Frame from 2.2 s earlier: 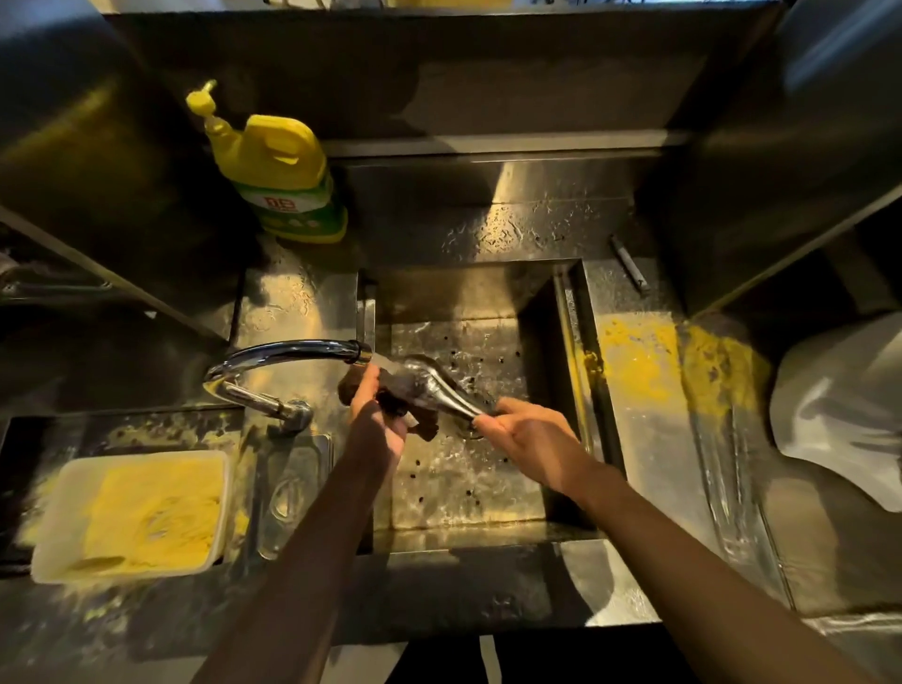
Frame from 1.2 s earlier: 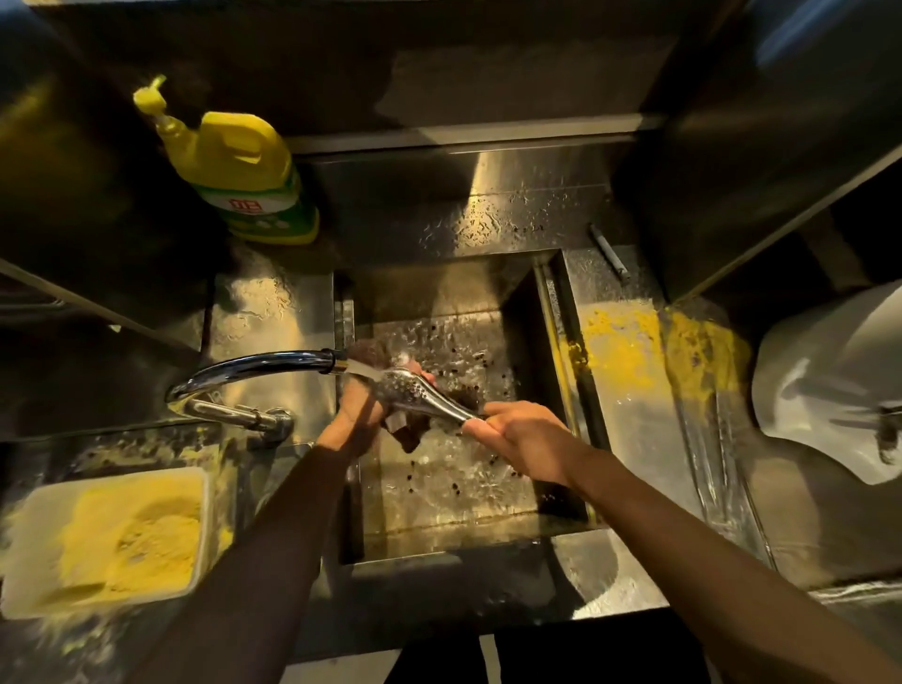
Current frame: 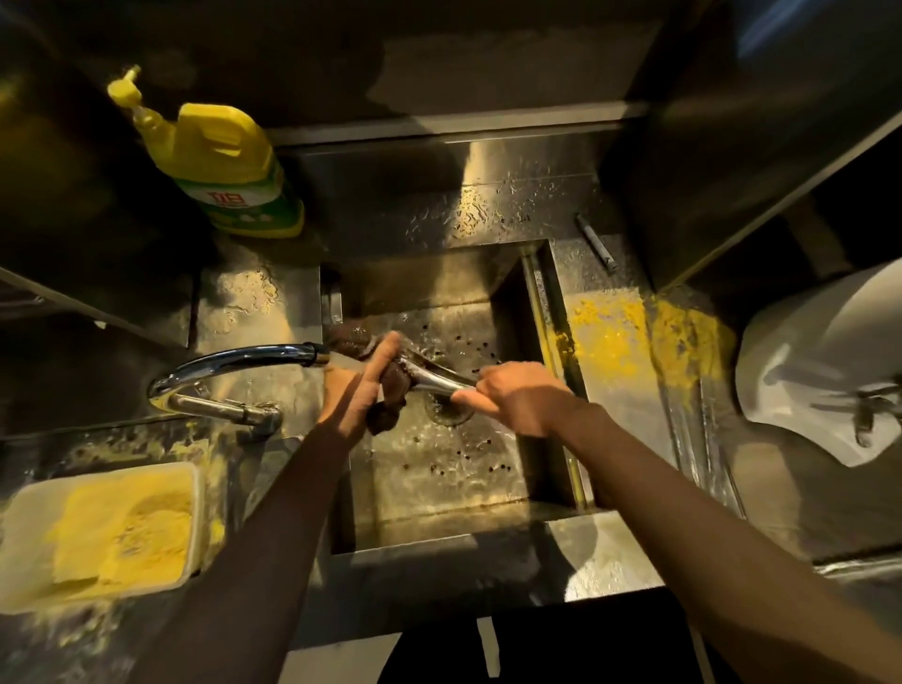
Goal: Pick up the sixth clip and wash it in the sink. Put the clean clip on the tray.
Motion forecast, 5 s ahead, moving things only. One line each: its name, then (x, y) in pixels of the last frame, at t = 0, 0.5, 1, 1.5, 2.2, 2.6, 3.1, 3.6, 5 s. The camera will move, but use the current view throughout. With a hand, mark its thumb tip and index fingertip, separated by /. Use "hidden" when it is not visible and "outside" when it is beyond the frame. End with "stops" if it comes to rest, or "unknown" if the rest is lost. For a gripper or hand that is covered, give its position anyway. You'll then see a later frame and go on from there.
metal perforated tongs: (444, 379) (497, 350) (768, 343) outside hidden outside outside outside hidden
dark brown cloth: (378, 378) (404, 386) (612, 320) outside outside outside outside outside (670, 388)
left hand: (399, 334)/(394, 354) (420, 353)/(417, 357) (670, 327)/(647, 310) outside outside outside outside outside (660, 398)/(706, 413)
right hand: (452, 394)/(493, 411) (499, 377)/(518, 401) (744, 387)/(717, 418) outside outside outside outside outside (674, 416)/(719, 386)

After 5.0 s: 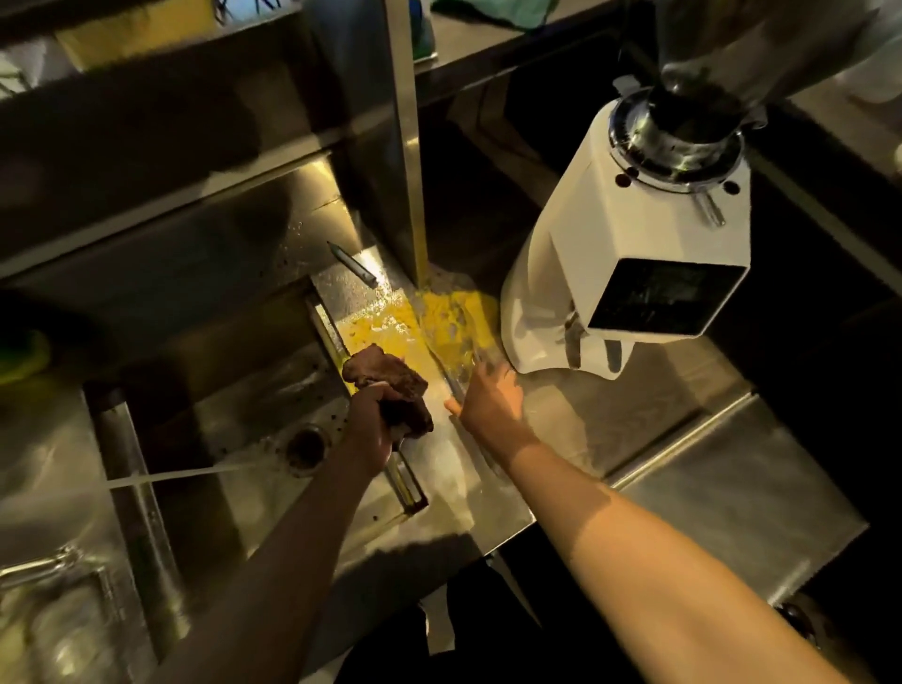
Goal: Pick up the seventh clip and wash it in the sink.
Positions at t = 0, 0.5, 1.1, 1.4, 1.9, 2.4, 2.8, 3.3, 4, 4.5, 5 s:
clear plastic tongs: (476, 395) (419, 364) (239, 467) (207, 479) (201, 481) (182, 472) (223, 447) (181, 491) (168, 486) (180, 481) (214, 473)
dark brown cloth: (392, 388) (345, 408) (127, 499) (122, 501) (124, 508) (114, 495) (130, 492) (134, 490) (154, 501) (108, 500) (118, 503)
left hand: (397, 397)/(420, 400) (342, 418)/(360, 401) (88, 490)/(123, 468) (118, 478)/(127, 480) (83, 461)/(115, 470) (91, 453)/(110, 463) (90, 465)/(106, 468) (104, 471)/(147, 471) (93, 447)/(119, 465) (119, 468)/(124, 478) (103, 478)/(112, 478)
right hand: (447, 399)/(480, 356) (418, 404)/(428, 393) (241, 483)/(271, 492) (183, 501)/(223, 516) (181, 496)/(232, 505) (165, 489)/(221, 500) (205, 445)/(251, 468) (158, 499)/(210, 513) (150, 501)/(200, 523) (157, 494)/(232, 492) (186, 488)/(238, 506)

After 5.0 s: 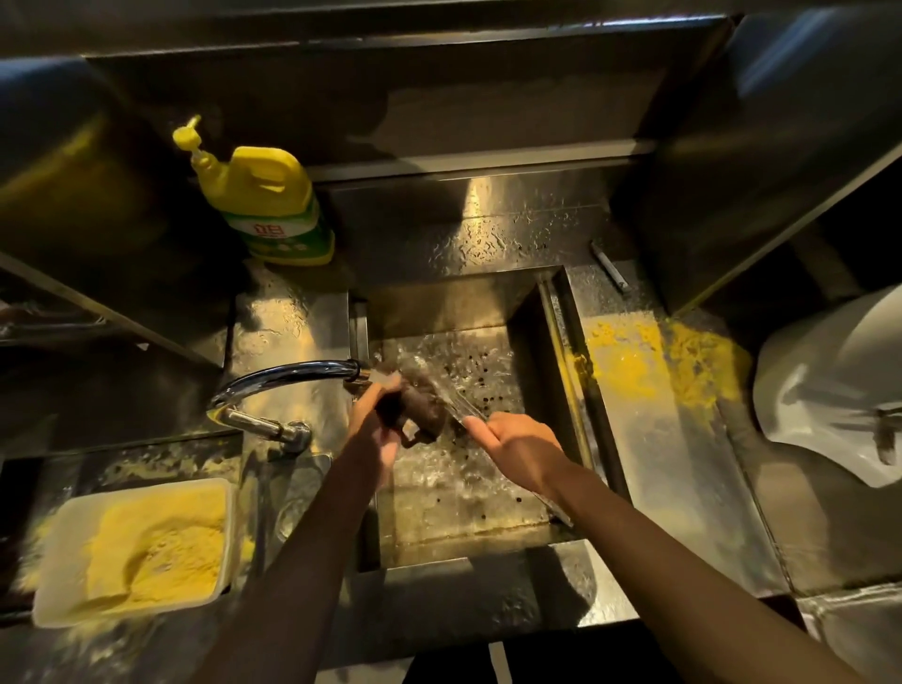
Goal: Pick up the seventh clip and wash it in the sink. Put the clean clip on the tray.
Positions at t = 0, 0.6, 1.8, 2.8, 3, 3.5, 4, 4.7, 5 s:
clear plastic tongs: (468, 415) (483, 395) outside outside outside outside outside outside outside
dark brown cloth: (409, 408) (390, 414) outside outside outside outside outside outside outside
left hand: (403, 381)/(412, 384) (396, 391)/(401, 399) outside outside outside outside outside outside outside
right hand: (464, 419)/(490, 455) (483, 414)/(503, 437) outside outside outside outside outside outside outside

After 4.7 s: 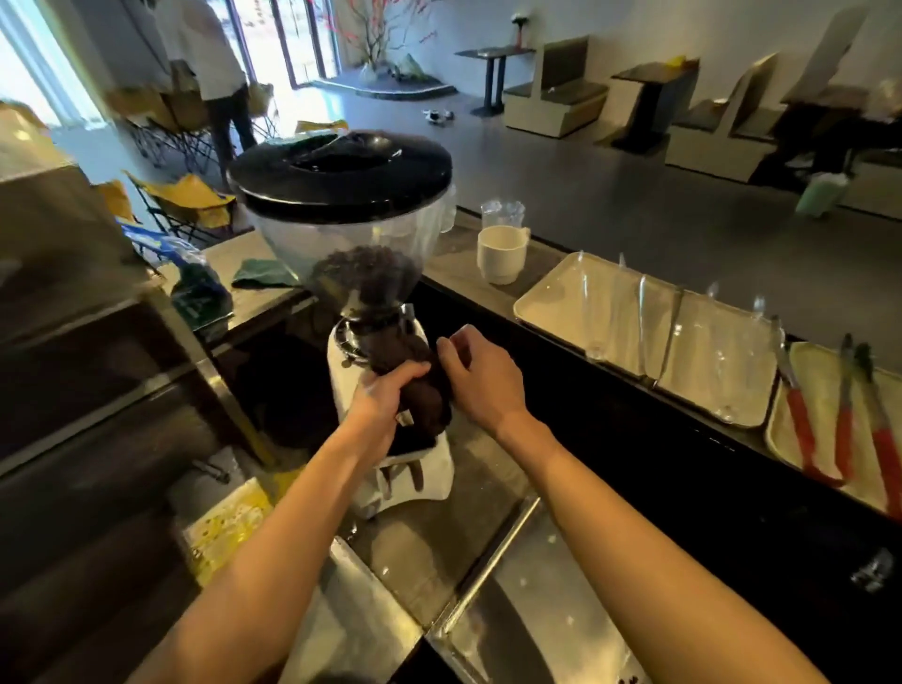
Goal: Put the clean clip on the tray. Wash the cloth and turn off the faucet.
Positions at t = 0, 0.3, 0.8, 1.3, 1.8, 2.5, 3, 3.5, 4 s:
dark brown cloth: (411, 384) (200, 498) outside outside outside outside outside outside outside
left hand: (426, 365)/(427, 353) (223, 485)/(230, 459) outside outside outside outside outside outside outside
right hand: (440, 338)/(449, 355) (220, 447)/(240, 461) outside outside outside outside outside outside outside

